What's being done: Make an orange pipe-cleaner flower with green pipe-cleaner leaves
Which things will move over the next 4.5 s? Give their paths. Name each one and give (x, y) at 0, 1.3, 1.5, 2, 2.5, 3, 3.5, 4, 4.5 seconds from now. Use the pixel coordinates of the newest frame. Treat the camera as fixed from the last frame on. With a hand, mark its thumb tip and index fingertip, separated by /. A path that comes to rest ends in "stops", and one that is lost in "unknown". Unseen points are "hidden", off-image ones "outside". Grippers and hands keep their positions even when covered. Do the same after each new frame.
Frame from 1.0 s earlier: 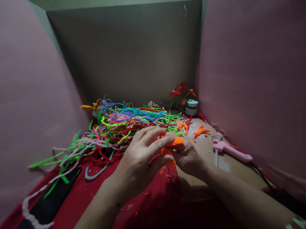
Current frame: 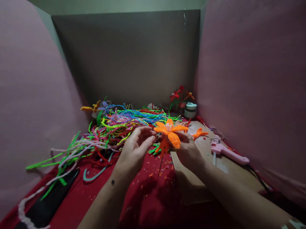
orange pipe-cleaner flower with white stamens: (169, 131) (169, 130) (168, 127) (163, 115) (159, 123) (160, 128) (159, 128) (161, 132) (160, 131)
left hand: (156, 137)/(154, 131) (164, 144)/(165, 151) (170, 142)/(168, 146) (156, 126)/(160, 129) (159, 130)/(158, 137) (160, 140)/(158, 144) (156, 138)/(158, 146) (144, 130)/(148, 139) (160, 146)/(157, 151)
right hand: (166, 140)/(164, 137) (169, 138)/(169, 141) (168, 133)/(167, 132) (159, 123)/(159, 123) (160, 129)/(159, 130) (159, 134)/(160, 134) (157, 137)/(153, 139) (159, 137)/(158, 142) (160, 138)/(158, 146)

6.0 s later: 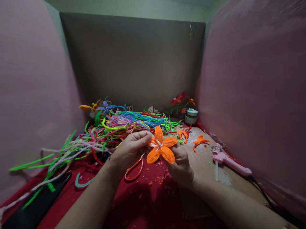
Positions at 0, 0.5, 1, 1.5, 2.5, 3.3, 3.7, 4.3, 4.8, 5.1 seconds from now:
orange pipe-cleaner flower with white stamens: (160, 146) (156, 154) (164, 139) (170, 128) (166, 130) stops
left hand: (152, 136)/(153, 141) (154, 136)/(154, 133) (158, 150)/(157, 154) (162, 141)/(159, 138) (164, 140)/(164, 144) (165, 146)/(163, 142) (160, 143)/(163, 143) (161, 142)/(161, 147) (162, 143)/(163, 147) (165, 144)/(163, 144)
right hand: (159, 154)/(154, 150) (159, 157)/(153, 156) (162, 147)/(158, 144) (170, 132)/(165, 134) (165, 136)/(162, 137) (165, 137)/(162, 135) (161, 140)/(160, 139) (163, 137)/(163, 141) (166, 136)/(161, 138) (165, 136)/(163, 137)

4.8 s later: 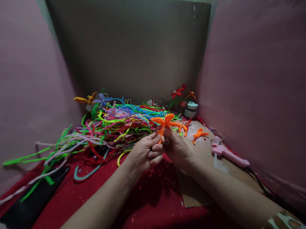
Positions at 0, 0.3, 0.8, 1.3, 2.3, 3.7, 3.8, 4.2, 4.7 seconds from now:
left hand: (162, 136)/(163, 140) (165, 137)/(163, 138) (158, 138)/(159, 143) (164, 134)/(163, 139) (161, 137)/(163, 140) (164, 134)/(161, 142) (163, 134)/(162, 139) (161, 135)/(163, 143) (157, 137)/(158, 143)
right hand: (166, 129)/(161, 131) (165, 129)/(163, 130) (163, 131)/(160, 129) (166, 129)/(161, 129) (165, 130)/(160, 130) (163, 131)/(157, 130) (164, 131)/(157, 129) (164, 132)/(159, 131) (161, 134)/(159, 135)

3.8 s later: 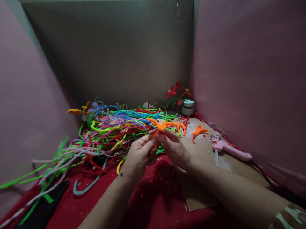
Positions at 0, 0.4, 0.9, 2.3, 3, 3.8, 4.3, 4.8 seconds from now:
left hand: (157, 138)/(157, 143) (156, 139)/(159, 147) (153, 141)/(154, 148) (149, 143)/(153, 143) (155, 140)/(157, 144) (155, 142)/(157, 145) (158, 140)/(160, 141) (154, 144)/(155, 142)
right hand: (158, 135)/(152, 133) (158, 136)/(154, 136) (155, 139)/(154, 139) (159, 134)/(157, 138) (158, 134)/(153, 135) (158, 135)/(154, 137) (157, 136)/(153, 137) (159, 137)/(157, 143)

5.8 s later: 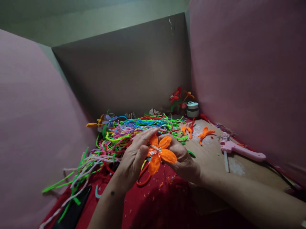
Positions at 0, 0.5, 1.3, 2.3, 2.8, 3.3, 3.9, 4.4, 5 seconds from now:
orange pipe-cleaner flower with white stamens: (159, 151) (159, 150) (157, 146) (166, 130) (169, 130) (167, 128) (164, 128) (165, 132) (168, 131)
left hand: (147, 145)/(157, 131) (161, 167)/(158, 132) (163, 161)/(148, 125) (158, 144)/(155, 138) (164, 143)/(163, 138) (160, 139)/(163, 139) (162, 139)/(163, 145) (162, 141)/(160, 148) (159, 144)/(161, 145)
right hand: (160, 158)/(157, 160) (160, 156)/(156, 158) (158, 154)/(156, 156) (165, 135)/(162, 137) (165, 136)/(164, 137) (163, 135)/(166, 140) (164, 136)/(161, 138) (163, 138)/(160, 141) (166, 136)/(164, 137)

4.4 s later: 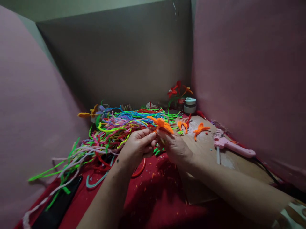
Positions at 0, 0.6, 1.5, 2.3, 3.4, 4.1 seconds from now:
left hand: (157, 133)/(155, 141) (154, 137)/(155, 138) (155, 135)/(156, 142) (158, 141)/(157, 145) (155, 139)/(156, 145) (155, 139)/(156, 146)
right hand: (158, 131)/(155, 134) (161, 130)/(160, 130) (158, 133)/(155, 132) (157, 137)/(157, 134) stops

